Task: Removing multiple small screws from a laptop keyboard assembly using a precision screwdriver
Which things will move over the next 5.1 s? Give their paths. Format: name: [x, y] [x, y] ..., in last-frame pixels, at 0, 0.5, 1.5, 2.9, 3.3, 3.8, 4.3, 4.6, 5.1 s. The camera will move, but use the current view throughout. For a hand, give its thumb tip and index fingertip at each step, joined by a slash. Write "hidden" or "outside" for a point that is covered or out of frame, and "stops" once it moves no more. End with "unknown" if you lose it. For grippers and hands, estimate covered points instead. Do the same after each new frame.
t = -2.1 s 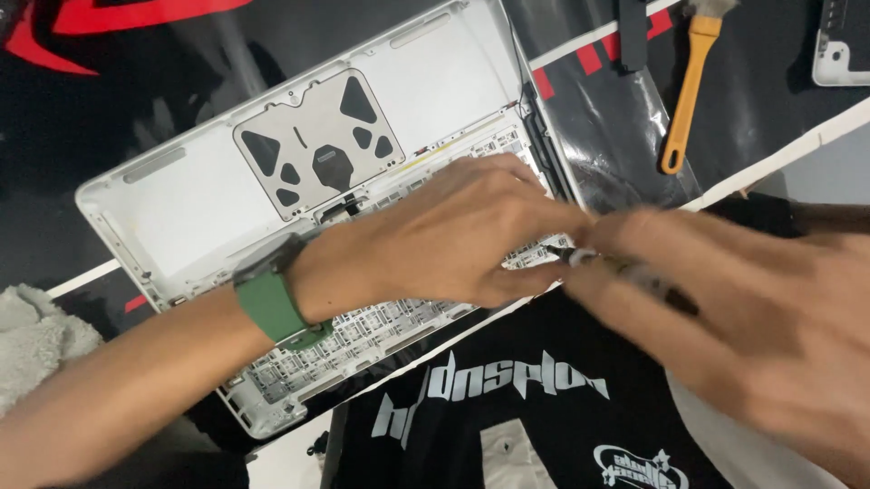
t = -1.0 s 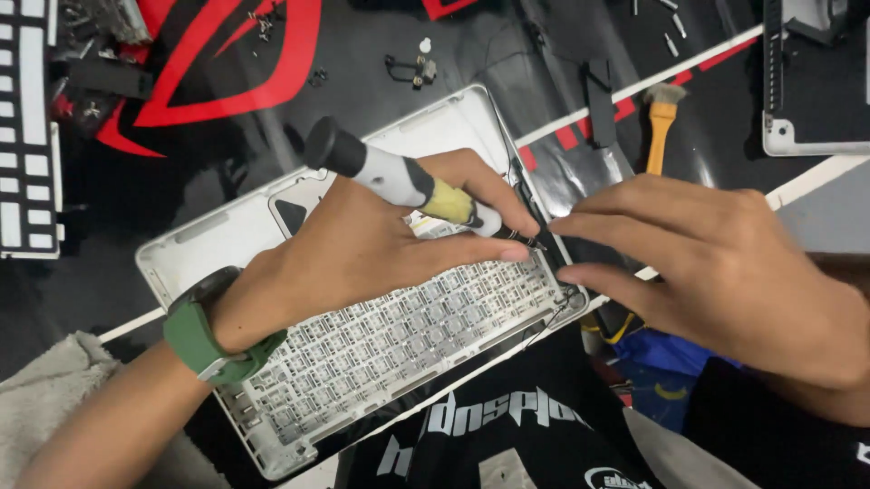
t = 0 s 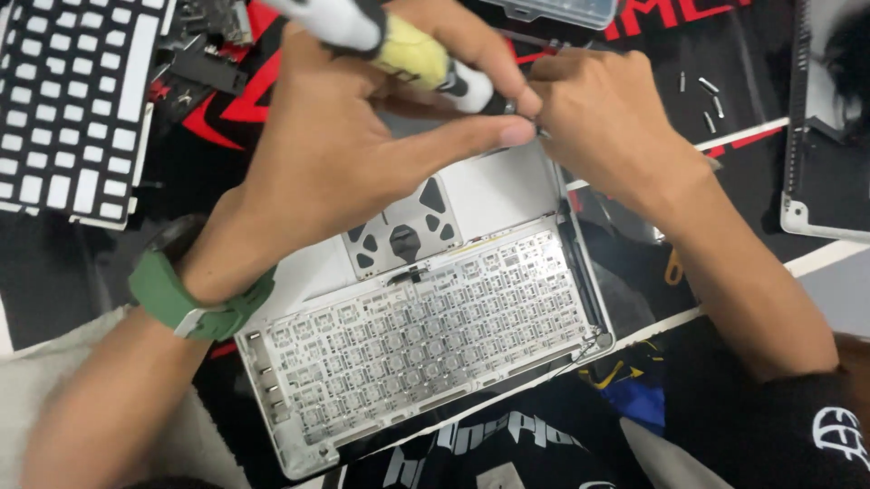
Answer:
black and white precision screwdriver with yellow tape label: [401, 49] [437, 49] [689, 327] [692, 317] [660, 387] [639, 387] [624, 370] [639, 377] [643, 362]
left hand: [536, 120]/[515, 108] [545, 151]/[521, 113] [555, 341]/[579, 302] [552, 341]/[576, 303] [551, 341]/[574, 303] [556, 355]/[593, 321] [627, 401]/[613, 358] [608, 392]/[617, 359] [583, 357]/[614, 327]
right hand: [559, 117]/[555, 117] [560, 101]/[556, 100] [655, 348]/[725, 283] [660, 335]/[730, 262] [631, 428]/[691, 394] [638, 433]/[644, 382] [619, 400]/[650, 373] [650, 387]/[632, 368] [666, 369]/[643, 360]

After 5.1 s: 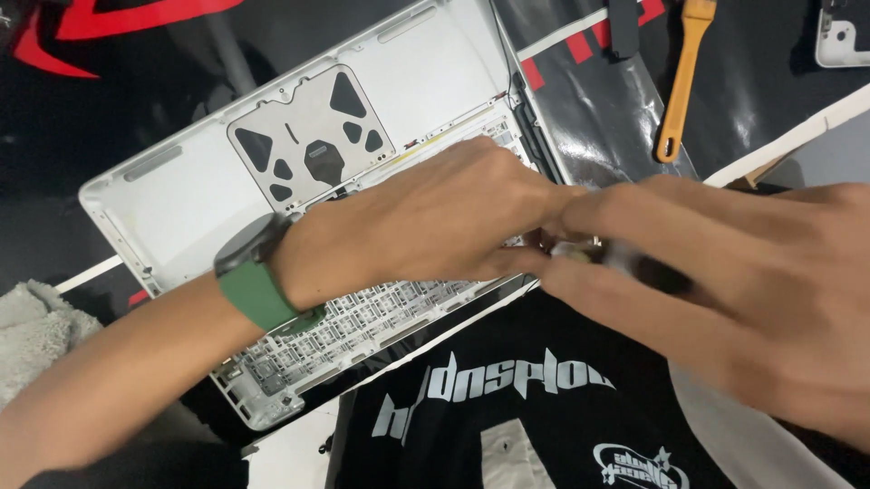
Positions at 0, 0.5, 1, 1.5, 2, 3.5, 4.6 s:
black and white precision screwdriver with yellow tape label: [605, 253] [349, 188] [34, 21] outside [268, 76] [723, 137] [606, 71]
left hand: [541, 260]/[574, 217] [467, 196]/[441, 176] outside outside [383, 81]/[335, 56] [532, 143]/[526, 147] [423, 143]/[432, 108]
right hand: [628, 257]/[595, 248] [525, 210]/[509, 149] outside outside outside [785, 140]/[759, 104] [590, 65]/[593, 88]

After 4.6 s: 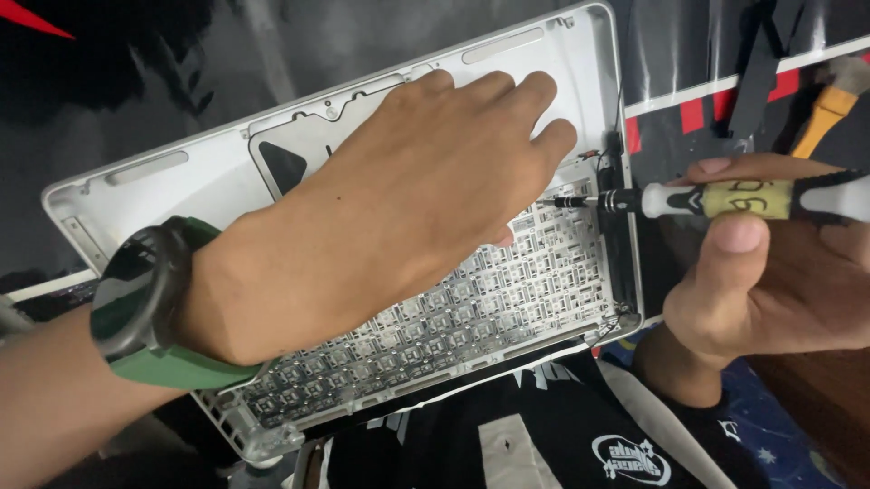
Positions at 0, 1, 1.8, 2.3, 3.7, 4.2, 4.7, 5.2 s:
black and white precision screwdriver with yellow tape label: [745, 200] [739, 205] [631, 353] [656, 269] [640, 231] [625, 214] [609, 137] outside
left hand: [488, 206]/[515, 178] [488, 228]/[525, 165] [507, 230]/[538, 137] [503, 225]/[523, 148] [596, 267]/[609, 214] [572, 230]/[554, 180] [585, 228]/[531, 182] [639, 75]/[612, 42]
right hand: [738, 200]/[711, 198] [744, 212]/outside [615, 349]/[681, 398] [644, 286]/[660, 285] [616, 278]/[639, 177] [773, 231]/[657, 215] [850, 168]/outside [664, 113]/[669, 36]

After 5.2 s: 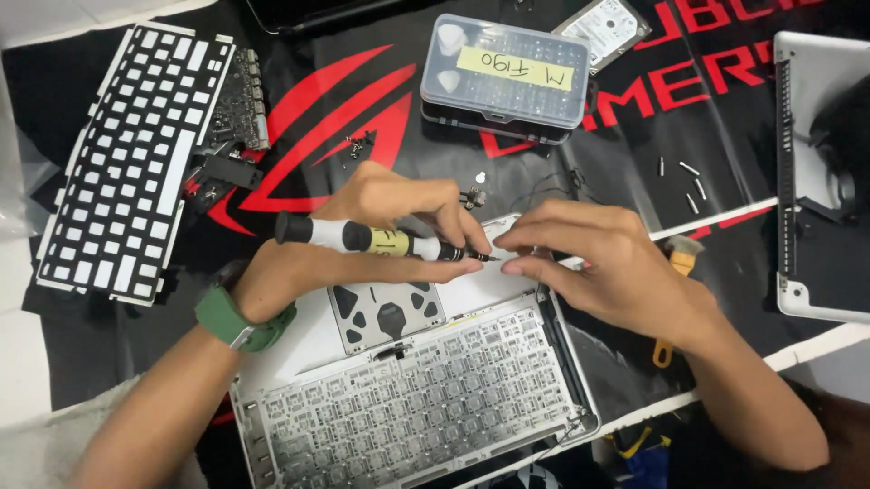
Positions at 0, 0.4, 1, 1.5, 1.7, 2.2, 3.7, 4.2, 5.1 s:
black and white precision screwdriver with yellow tape label: [383, 240] [356, 207] [348, 208] [367, 210] [440, 253] [518, 286] [669, 424] [666, 417] [654, 376]
left hand: [468, 263]/[454, 254] [458, 229]/[423, 214] [442, 221]/[403, 212] [450, 233]/[427, 226] [497, 304]/[474, 288] [532, 381]/[503, 340] [545, 340]/[547, 343] [519, 338]/[563, 345] [512, 308]/[540, 313]
right hand: [505, 275]/[498, 247] [510, 232]/[509, 217] [518, 179]/[524, 202] [501, 180]/[499, 180] [522, 258]/[521, 151] [513, 330]/[528, 260] [647, 427]/[759, 402] [640, 409]/[756, 390] [638, 365]/[740, 385]

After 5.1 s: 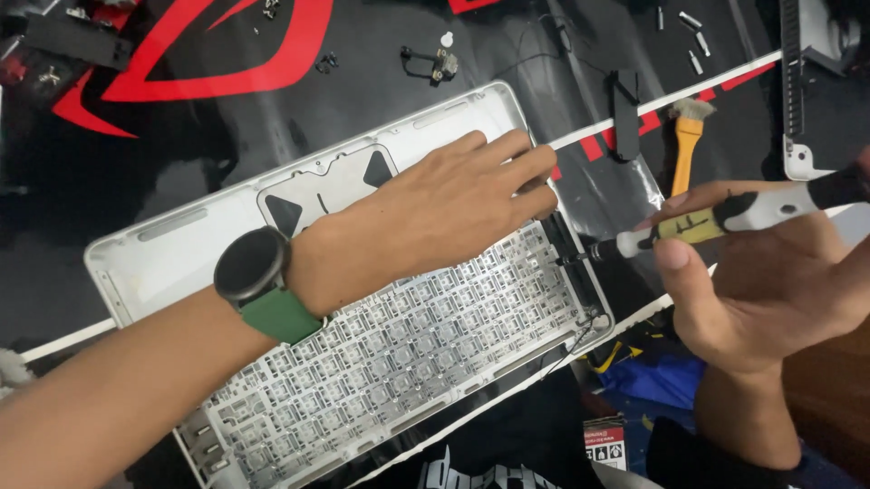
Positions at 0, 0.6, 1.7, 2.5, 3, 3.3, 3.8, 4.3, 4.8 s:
black and white precision screwdriver with yellow tape label: [704, 223] [649, 219] [562, 264] [562, 253] [559, 257] [556, 210] [387, 76] outside outside
left hand: [494, 202]/[529, 202] [513, 206]/[532, 208] [466, 191]/[507, 216] [523, 280]/[511, 255] [519, 285]/[513, 250] [522, 278]/[523, 242] [537, 192]/[510, 157] [478, 71]/[430, 46] [476, 92]/[426, 39]
right hand: [668, 227]/outside [620, 230]/[762, 151] [606, 268]/[567, 247] [592, 262]/[544, 223] [576, 258]/[546, 242] [591, 238]/[567, 197] [521, 196]/[526, 176] [484, 55]/[508, 63] [512, 34]/[521, 55]

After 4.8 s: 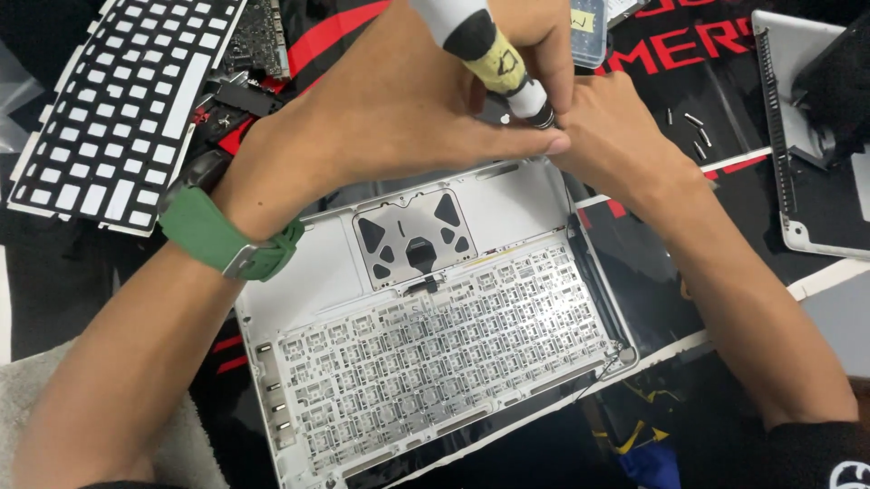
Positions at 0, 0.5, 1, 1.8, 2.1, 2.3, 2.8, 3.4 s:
black and white precision screwdriver with yellow tape label: [489, 54] [487, 37] [594, 199] [746, 354] [726, 344] [726, 340] [690, 338] [681, 330]
left hand: [571, 141]/[552, 108] [575, 129]/[556, 103] [647, 306]/[644, 279] [564, 288]/[596, 299] [560, 286]/[596, 312] [564, 283]/[591, 304] [583, 298]/[585, 300] [589, 298]/[590, 298]
right hand: [561, 118]/[568, 133] [606, 260]/[587, 253] unknown

